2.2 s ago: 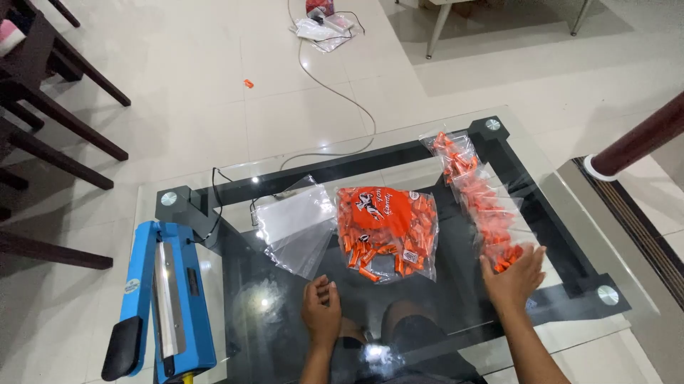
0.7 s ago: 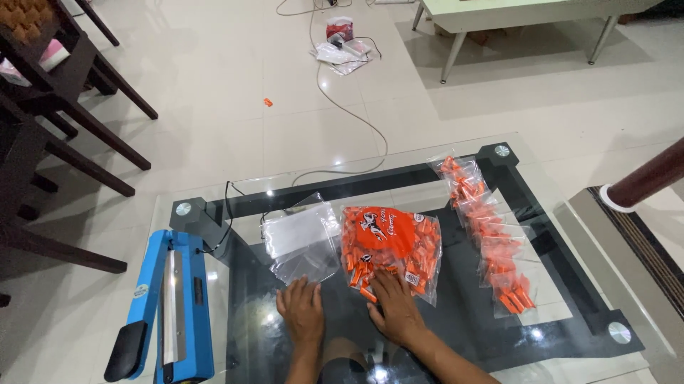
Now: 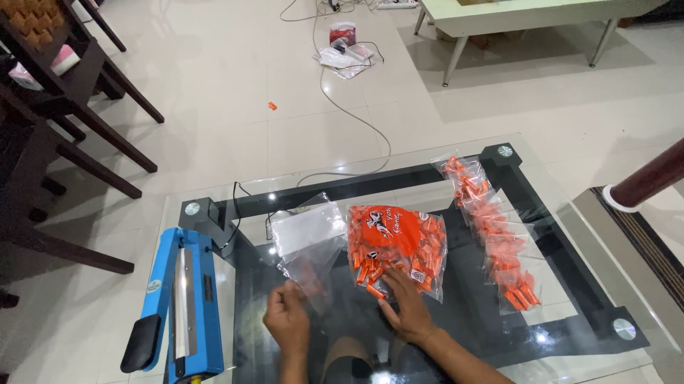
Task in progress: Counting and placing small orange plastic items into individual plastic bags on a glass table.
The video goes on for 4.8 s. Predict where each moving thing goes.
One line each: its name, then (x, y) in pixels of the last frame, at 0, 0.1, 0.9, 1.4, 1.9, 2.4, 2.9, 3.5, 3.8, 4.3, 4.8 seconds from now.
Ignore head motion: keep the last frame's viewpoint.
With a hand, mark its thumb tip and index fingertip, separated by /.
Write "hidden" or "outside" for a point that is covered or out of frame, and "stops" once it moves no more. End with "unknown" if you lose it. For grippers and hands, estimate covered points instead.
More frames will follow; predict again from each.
clear plastic bag: (311, 275) (323, 284) (357, 289) (358, 291) (336, 281) (364, 314) (353, 288) (353, 289) (355, 290) (376, 313) (381, 300)
left hand: (287, 284)/(297, 292) (301, 290)/(313, 301) (317, 284)/(318, 279) (315, 280)/(316, 282) (318, 280)/(314, 282) (374, 299)/(370, 302) (383, 302)/(376, 304) (386, 296)/(374, 307) (384, 295)/(375, 304) (387, 300)/(374, 311) (380, 294)/(371, 308)
right hand: (379, 301)/(381, 276) (384, 298)/(385, 275) (402, 274)/(398, 273) (402, 270)/(402, 277) (395, 282)/(401, 265) (373, 311)/(375, 297) (381, 313)/(381, 303) (382, 305)/(378, 300) (382, 300)/(378, 299) (385, 304)/(384, 305) (384, 298)/(381, 295)

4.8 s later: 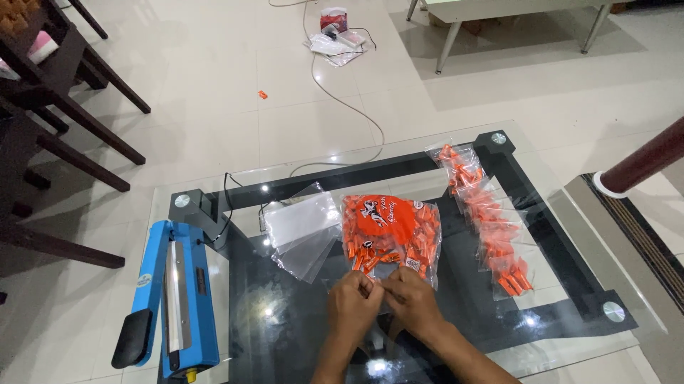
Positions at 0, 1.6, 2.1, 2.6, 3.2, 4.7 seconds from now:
clear plastic bag: (378, 288) (375, 240) (377, 242) (372, 244) (344, 287) (341, 281)
right hand: (381, 286)/(378, 283) (368, 271)/(368, 238) (369, 273)/(365, 246) (372, 267)/(365, 250) (357, 316)/(346, 303) (359, 313)/(345, 295)

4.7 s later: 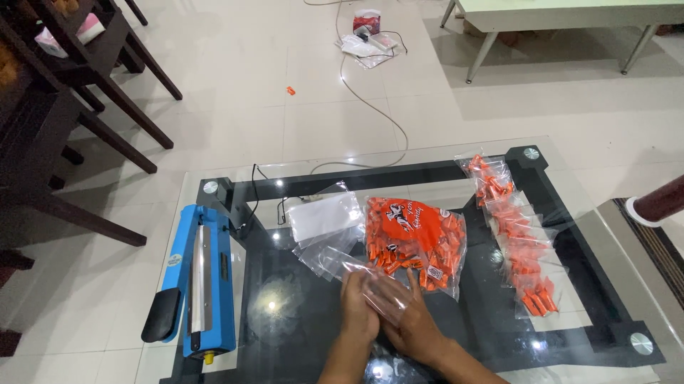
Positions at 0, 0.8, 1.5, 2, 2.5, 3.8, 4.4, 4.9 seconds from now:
clear plastic bag: (361, 282) (358, 287) (354, 287) (330, 281) (333, 285) (341, 281) (341, 284) (332, 279)
left hand: (366, 269)/(367, 268) (339, 264)/(342, 261) (347, 264)/(349, 266) (318, 260)/(326, 259) (320, 263)/(330, 259) (331, 263)/(341, 261) (327, 265)/(338, 263) (318, 265)/(330, 263)
right hand: (377, 316)/(365, 296) (377, 322)/(361, 310) (366, 339)/(352, 302) (399, 310)/(394, 293) (417, 276)/(410, 258) (400, 279)/(390, 248) (405, 277)/(392, 256) (403, 269)/(396, 261)

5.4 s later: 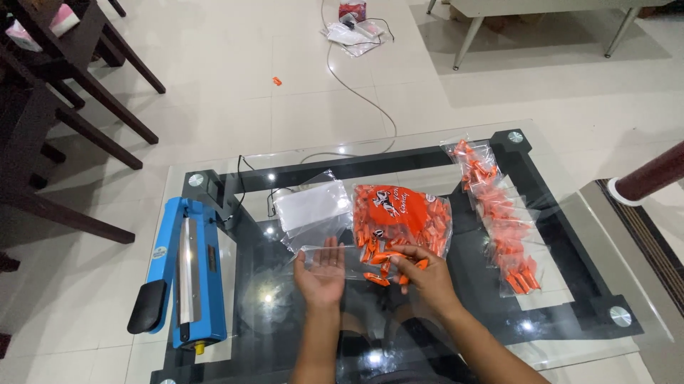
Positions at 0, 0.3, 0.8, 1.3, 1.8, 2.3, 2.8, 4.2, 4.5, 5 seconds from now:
small orange wrapped candy: (387, 256) (369, 267) (355, 275) (343, 274) (334, 272) (330, 268) (336, 269) (299, 252) (298, 250) (297, 243)
small orange wrapped candy: (419, 266) (401, 277) (396, 282) (417, 267) (398, 261) (380, 274) (383, 267) (318, 268) (313, 261) (312, 256)
small orange wrapped candy: (376, 279) (376, 279) (376, 279) (376, 279) (376, 279) (376, 279) (376, 279) (376, 276) (386, 257) (388, 261)
left hand: (301, 252)/(319, 248) (311, 250)/(327, 244) (314, 244)/(331, 226) (303, 247)/(322, 224) (297, 251)/(317, 230) (303, 249)/(323, 229) (310, 248)/(330, 227) (296, 251)/(313, 231) (295, 251)/(313, 231) (296, 246)/(315, 226)
right hand: (392, 260)/(393, 248) (373, 275)/(374, 258) (369, 280)/(364, 268) (394, 262)/(390, 258) (401, 261)/(398, 250) (371, 284)/(380, 265) (378, 274)/(379, 265) (378, 280)/(375, 268) (388, 267)/(387, 250) (393, 271)/(390, 254)

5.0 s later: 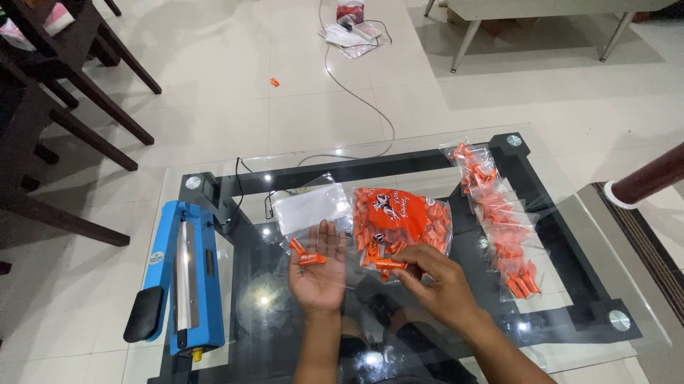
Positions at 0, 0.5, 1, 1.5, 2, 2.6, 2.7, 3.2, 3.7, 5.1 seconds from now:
clear plastic bag: (321, 261) (349, 261) (364, 262) (360, 257) (373, 251) (388, 249) (389, 250) (391, 250) (384, 249) (371, 246)
small orange wrapped candy: (297, 246) (322, 248) (338, 248) (330, 238) (344, 247) (357, 250) (358, 247) (358, 241) (354, 240) hidden
small orange wrapped candy: (312, 259) (339, 262) (354, 254) (337, 247) (343, 260) (364, 262) (364, 260) (361, 254) (358, 249) hidden
small orange wrapped candy: (389, 265) (369, 273) (379, 269) (351, 260) (370, 261) (383, 255) (383, 255) (382, 248) (378, 240) hidden
left hand: (296, 249)/(314, 229) (325, 251)/(339, 233) (349, 251)/(360, 247) (326, 254)/(344, 223) (309, 247)/(344, 225) (356, 256)/(361, 251) (357, 255)/(362, 245) (363, 264)/(362, 238) (357, 256)/(359, 238) (346, 247)/(359, 232)
right hand: (395, 276)/(392, 258) (385, 282)/(383, 269) (390, 271)/(388, 268) (385, 292)/(378, 261) (409, 263)/(400, 248) (426, 256)/(415, 245) (427, 267)/(413, 243) (417, 275)/(407, 260) (408, 271)/(415, 271) (408, 268)/(411, 274)

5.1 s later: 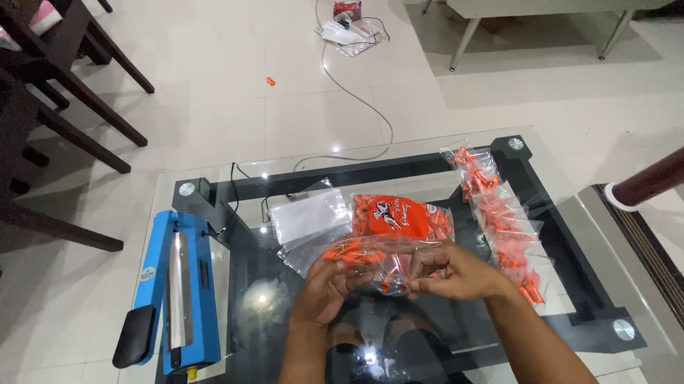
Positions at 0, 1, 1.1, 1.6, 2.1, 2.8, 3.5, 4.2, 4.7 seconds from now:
clear plastic bag: (372, 261) (377, 242) (386, 233) (391, 229) (386, 208) (374, 211) (380, 207) (376, 200) (376, 206)
left hand: (346, 261)/(359, 245) (352, 249)/(360, 230) (359, 251)/(365, 224) (364, 255)/(367, 232) (373, 259)/(373, 235) (374, 252)/(367, 230) (364, 251)/(367, 238) (366, 256)/(372, 235) (364, 251)/(366, 229)
right hand: (411, 286)/(414, 293) (423, 237)/(405, 231) (428, 229)/(414, 223) (431, 216)/(421, 208) (433, 186)/(427, 181) (412, 207)/(406, 201) (413, 219)/(407, 210) (417, 219)/(411, 207) (417, 224)/(410, 216)

